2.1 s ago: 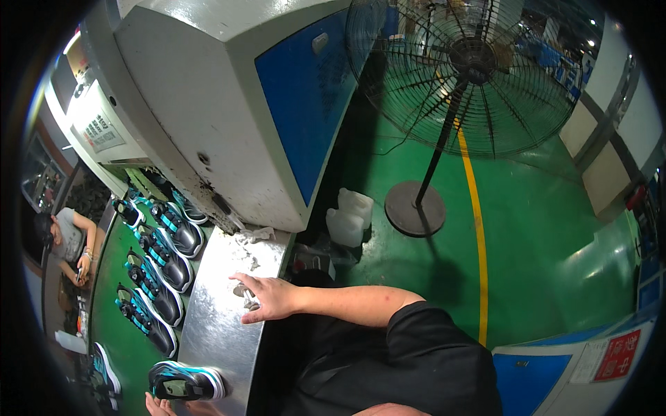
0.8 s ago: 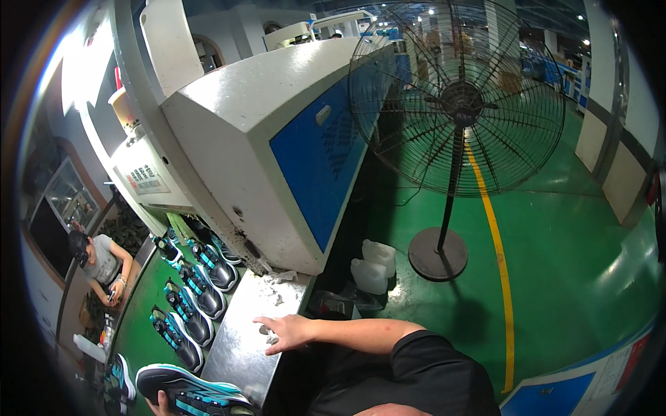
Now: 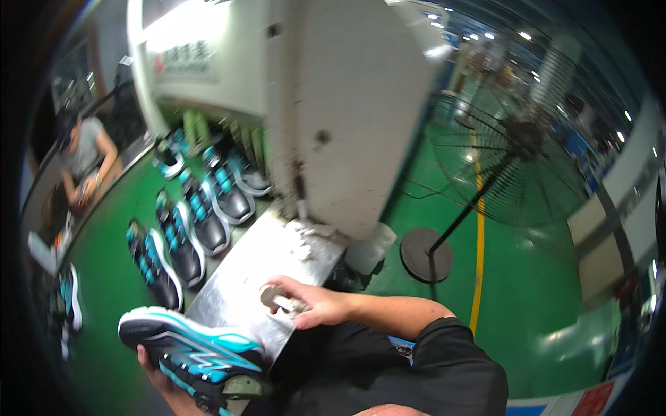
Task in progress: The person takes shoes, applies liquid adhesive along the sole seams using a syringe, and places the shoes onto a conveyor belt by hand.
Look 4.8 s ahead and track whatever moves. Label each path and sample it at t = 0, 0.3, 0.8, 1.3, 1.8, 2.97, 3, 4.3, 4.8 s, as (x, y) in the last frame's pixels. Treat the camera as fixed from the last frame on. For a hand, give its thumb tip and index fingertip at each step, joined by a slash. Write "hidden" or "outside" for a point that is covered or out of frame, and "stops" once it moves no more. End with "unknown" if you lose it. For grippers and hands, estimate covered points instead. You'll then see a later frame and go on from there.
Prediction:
glue syringe: (275, 298) (259, 312) (206, 357) (208, 356) (213, 351) (249, 342) (250, 343) (296, 350) (287, 344)
black and teal sneaker: (198, 359) (204, 360) (197, 376) (197, 376) (197, 373) (198, 362) (197, 363) (210, 370) (208, 383)
left hand: (137, 347)/(150, 319) (173, 362)/(157, 323) (200, 384)/(161, 341) (204, 387)/(162, 342) (191, 382)/(161, 337) (145, 365)/(150, 335) (144, 365)/(150, 336) (135, 338)/(146, 322) (142, 378)/(153, 369)
right hand: (294, 328)/(261, 288) (364, 324)/(253, 301) (279, 369)/(191, 349) (293, 365)/(192, 355) (300, 359)/(202, 348) (326, 342)/(250, 337) (327, 343)/(251, 338) (371, 349)/(297, 347) (358, 352)/(289, 342)

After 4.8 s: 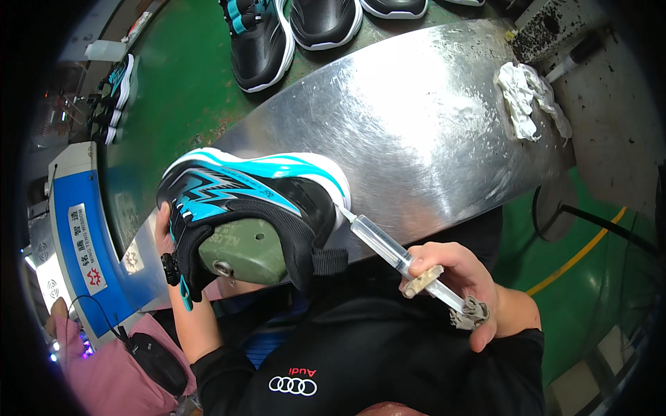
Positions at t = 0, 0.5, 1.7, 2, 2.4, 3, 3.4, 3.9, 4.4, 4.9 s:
glue syringe: (403, 262) (376, 265) (391, 346) (445, 379) (484, 391) (484, 375) (472, 343) (502, 365) (434, 160) (425, 156)
black and teal sneaker: (250, 213) (248, 226) (286, 242) (303, 242) (330, 235) (336, 221) (320, 201) (313, 193) (258, 246) (207, 53)
left hand: (160, 203)/(181, 187) (187, 276)/(191, 253) (303, 336)/(330, 291) (348, 325)/(375, 298) (392, 301)/(418, 272) (414, 274)/(440, 245) (404, 268)/(443, 240) (398, 278)/(432, 258) (251, 329)/(266, 276) (196, 103)/(208, 96)
right hand: (483, 361)/(408, 263) (434, 369)/(382, 266) outside/(392, 353) outside/(440, 397) outside outside/(466, 404) (422, 393)/(443, 375) (429, 396)/(469, 391) (407, 228)/(429, 166) (396, 229)/(416, 162)

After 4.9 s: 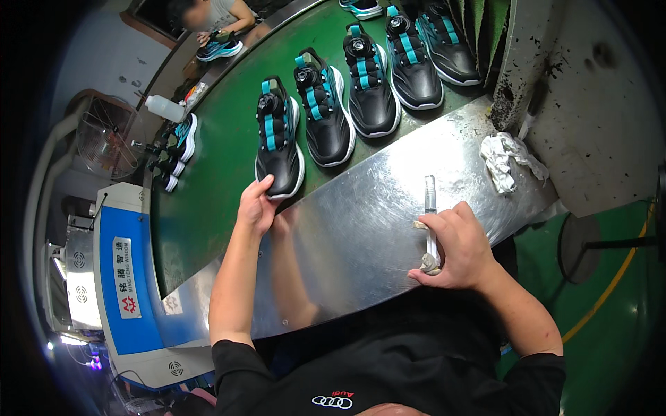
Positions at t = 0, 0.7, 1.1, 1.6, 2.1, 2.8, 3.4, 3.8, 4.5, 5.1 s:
glue syringe: (431, 216) (435, 210) (472, 224) (457, 233) (436, 218) (427, 216) (410, 233) (418, 219) (414, 221) (414, 224)
left hand: (269, 178)/(277, 174) (331, 224)/(336, 227) (340, 234)/(342, 234) (340, 235)/(344, 231) (350, 239)/(350, 236) (332, 245)/(335, 244) (319, 243)/(321, 247) (322, 245)/(323, 243) (322, 244)/(323, 243) (322, 246)/(323, 248)
right hand: (416, 270)/(424, 220) (417, 265)/(430, 212) (460, 284)/(483, 214) (441, 296)/(469, 218) (418, 267)/(441, 207) (406, 268)/(423, 210) (390, 270)/(411, 215) (392, 271)/(412, 216) (391, 272)/(408, 219) (389, 275)/(408, 221)

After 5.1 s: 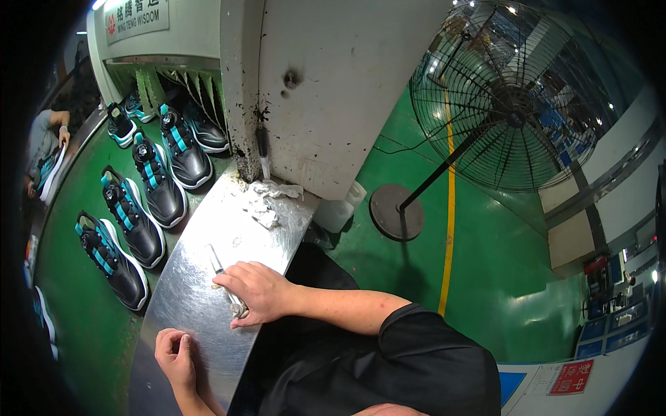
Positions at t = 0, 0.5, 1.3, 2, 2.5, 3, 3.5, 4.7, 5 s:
glue syringe: (223, 278) (222, 276) (224, 277) (230, 289) (228, 285) (224, 288) (223, 286) (220, 293) (219, 295)
left hand: (180, 337)/(182, 339) (179, 333)/(181, 335) (180, 335)/(182, 337) (186, 339)/(187, 338) (186, 337)/(184, 335) (186, 341)/(181, 339) (181, 338)/(178, 337) outside unknown

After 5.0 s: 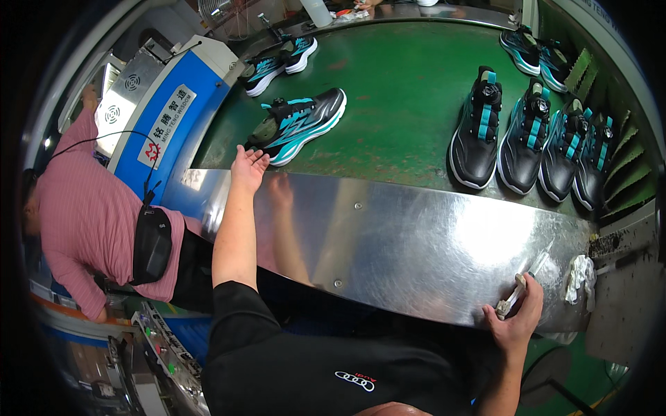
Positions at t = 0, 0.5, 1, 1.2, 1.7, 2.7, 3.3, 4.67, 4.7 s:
glue syringe: (522, 283) (521, 284) (520, 282) (520, 280) (518, 283) (534, 305) (540, 316) (476, 295) (476, 295)
black and teal sneaker: (299, 123) (296, 125) (346, 158) (398, 203) (382, 220) (387, 238) (396, 233) (429, 279) (429, 279)
left hand: (237, 146)/(251, 153) (241, 142)/(245, 149) (319, 154)/(317, 175) (352, 246)/(347, 263) (360, 142)/(367, 147) (344, 153)/(376, 143) (342, 158)/(380, 147) (374, 271)/(396, 195) (374, 272)/(396, 195)

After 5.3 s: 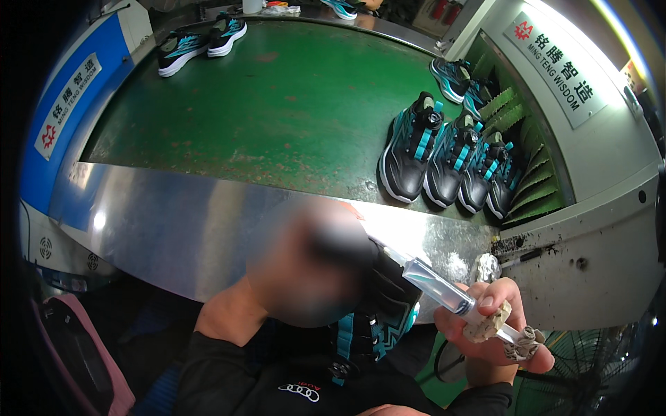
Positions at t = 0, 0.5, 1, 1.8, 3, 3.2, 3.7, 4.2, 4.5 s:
glue syringe: (460, 304) (457, 301) (451, 300) (435, 306) (423, 343) (426, 344) (425, 345) (423, 341) (422, 331)
black and teal sneaker: (375, 296) (368, 286) (354, 278) (343, 262) (332, 257) (330, 259) (317, 260) (306, 261) (297, 266)
left hand: (350, 282)/(350, 216) (337, 237)/(341, 219) (316, 227)/(324, 205) (295, 204)/(315, 171) (278, 175)/(312, 168) (281, 169)/(313, 167) unknown
right hand: (558, 366)/(484, 301) (540, 366)/(472, 304) (525, 360)/(468, 297) (497, 365)/(444, 305) (473, 397)/(433, 345) (472, 397)/(434, 348) (467, 395)/(433, 350) (458, 394)/(428, 345) (451, 388)/(425, 334)

